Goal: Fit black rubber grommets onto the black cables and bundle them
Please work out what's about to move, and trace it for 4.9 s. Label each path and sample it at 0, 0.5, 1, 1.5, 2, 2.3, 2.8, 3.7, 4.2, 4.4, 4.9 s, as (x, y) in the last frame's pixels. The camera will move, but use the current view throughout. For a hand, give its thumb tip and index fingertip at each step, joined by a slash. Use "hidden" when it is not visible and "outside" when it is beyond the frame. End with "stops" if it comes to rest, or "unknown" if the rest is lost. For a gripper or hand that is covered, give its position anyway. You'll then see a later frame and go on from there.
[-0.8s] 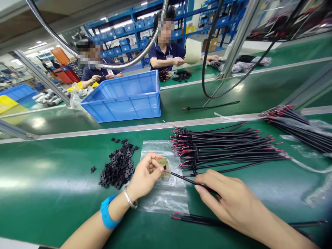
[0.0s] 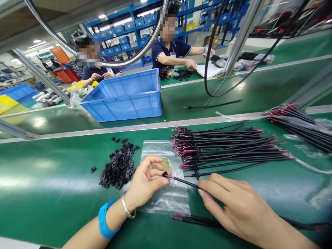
black cable with red wire tips: (236, 201) (244, 210) (242, 226) (256, 188) (230, 148) hidden hidden hidden hidden hidden hidden
black cable with red wire tips: hidden hidden hidden hidden hidden hidden (246, 206) (242, 200) (240, 195) (246, 198) (236, 202)
black rubber grommet: (165, 174) (178, 193) (186, 205) (194, 180) hidden hidden hidden hidden hidden hidden hidden
black rubber grommet: hidden hidden hidden hidden hidden hidden (146, 160) (168, 171) (170, 174) (170, 175) (179, 188)
left hand: (170, 182)/(160, 163) (186, 209)/(178, 187) (197, 218)/(191, 202) (171, 187)/(172, 172) (135, 158)/(135, 156) (132, 156)/(135, 155) (147, 158)/(147, 155) (168, 174)/(169, 176) (170, 175)/(164, 177) (172, 181)/(165, 174) (186, 200)/(180, 187)
right hand: (205, 190)/(199, 189) (199, 201)/(194, 202) (198, 203)/(196, 218) (211, 182)/(197, 179) (209, 150)/(204, 143) (214, 228)/(210, 221) (214, 201)/(212, 206) (202, 185)/(193, 180) (199, 185)/(191, 183) (200, 188)/(192, 187) (197, 197)/(190, 196)

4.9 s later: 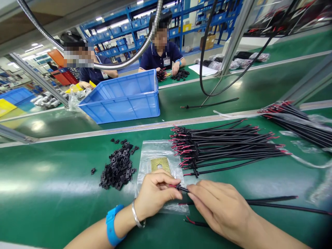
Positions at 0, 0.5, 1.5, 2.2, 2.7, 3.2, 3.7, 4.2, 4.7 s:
black cable with red wire tips: (233, 199) (238, 202) (241, 167) hidden hidden hidden hidden hidden hidden
black cable with red wire tips: (254, 204) (254, 204) (254, 204) (254, 204) (237, 205) (237, 203) (239, 199) (239, 199) (237, 201)
black rubber grommet: (178, 187) (185, 193) (197, 165) hidden hidden hidden hidden hidden hidden
black rubber grommet: hidden hidden hidden hidden hidden (147, 160) (157, 166) (167, 170) (167, 173)
left hand: (185, 198)/(179, 186) (195, 207)/(188, 192) (170, 183)/(170, 170) (128, 154)/(130, 149) (130, 150)/(131, 151) (148, 162)/(146, 157) (156, 166)/(155, 164) (169, 173)/(168, 176) (166, 169)/(162, 176)
right hand: (196, 195)/(189, 194) (195, 197)/(193, 205) (213, 169)/(200, 164) (206, 198)/(205, 199) (204, 199)/(207, 205) (199, 190)/(200, 197) (199, 186)/(199, 192) (198, 182)/(196, 185) (195, 183)/(189, 184)

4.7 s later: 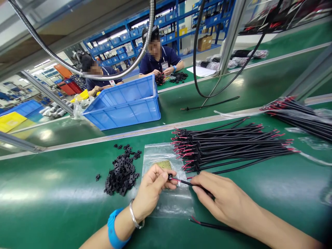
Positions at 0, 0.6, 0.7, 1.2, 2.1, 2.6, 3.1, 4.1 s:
black cable with red wire tips: (241, 204) (248, 218) (247, 223) (247, 214) hidden hidden hidden hidden
black cable with red wire tips: (255, 234) (255, 234) (255, 234) (255, 234) (255, 234) (246, 221) (239, 210) (250, 196)
black rubber grommet: (170, 177) (182, 196) (186, 202) (187, 199) hidden hidden hidden hidden
left hand: (168, 173)/(165, 180) (191, 210)/(181, 192) (196, 216)/(187, 199) (196, 215)/(188, 194) (136, 165)/(138, 166) (130, 161)/(134, 159) (134, 161)/(140, 159) (171, 176)/(168, 181)
right hand: (198, 187)/(192, 187) (198, 200)/(193, 203) (199, 202)/(197, 212) (197, 198)/(195, 209) (216, 203)/(215, 200) unknown

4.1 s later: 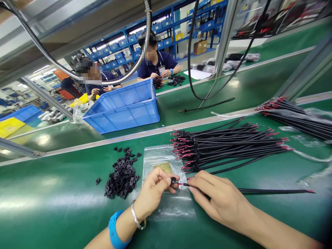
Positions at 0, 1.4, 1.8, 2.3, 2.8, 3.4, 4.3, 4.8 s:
black cable with red wire tips: (244, 191) (259, 202) (265, 204) (232, 203) (220, 208) (217, 204) (229, 181) (231, 181)
black rubber grommet: (173, 181) (184, 194) (180, 194) (184, 193) (185, 194) (186, 192) (193, 173) (197, 172)
left hand: (171, 177)/(168, 183) (186, 206)/(179, 186) (183, 204)/(179, 195) (192, 201)/(184, 196) (189, 205)/(181, 182) (181, 196)/(181, 184) (143, 163)/(142, 159) (144, 163)/(144, 161)
right hand: (196, 187)/(190, 188) (197, 195)/(191, 196) (196, 202)/(192, 202) (193, 195)/(190, 201) (192, 192)/(191, 201) (191, 193)/(187, 198) (201, 175)/(194, 174) (203, 174)/(199, 174)

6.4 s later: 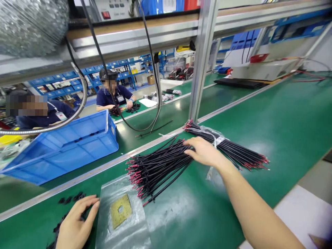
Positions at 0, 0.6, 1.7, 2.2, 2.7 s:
bunch of black cables with grommets: (165, 161) (170, 164) (172, 165) (168, 164) (175, 179)
left hand: (98, 205)/(96, 203) (165, 239)/(164, 220) (172, 173)/(169, 168) (171, 163)/(169, 167) (174, 162)/(174, 160)
right hand: (187, 153)/(182, 148) (177, 174)/(155, 148) (170, 167)/(169, 162) (176, 168)/(172, 165) (170, 183)/(165, 173)

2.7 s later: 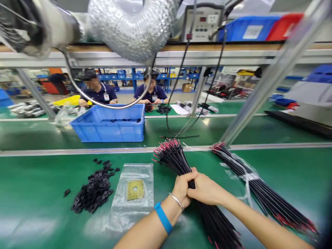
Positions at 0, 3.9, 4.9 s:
bunch of black cables with grommets: (193, 187) (211, 196) (201, 198)
clear plastic tie strip: (194, 149) (192, 163) (197, 184)
left hand: (197, 172)/(196, 170) (209, 171)/(206, 172) (202, 180)/(205, 183)
right hand: (187, 188)/(183, 178) (211, 166)/(204, 159) (206, 177)/(205, 178)

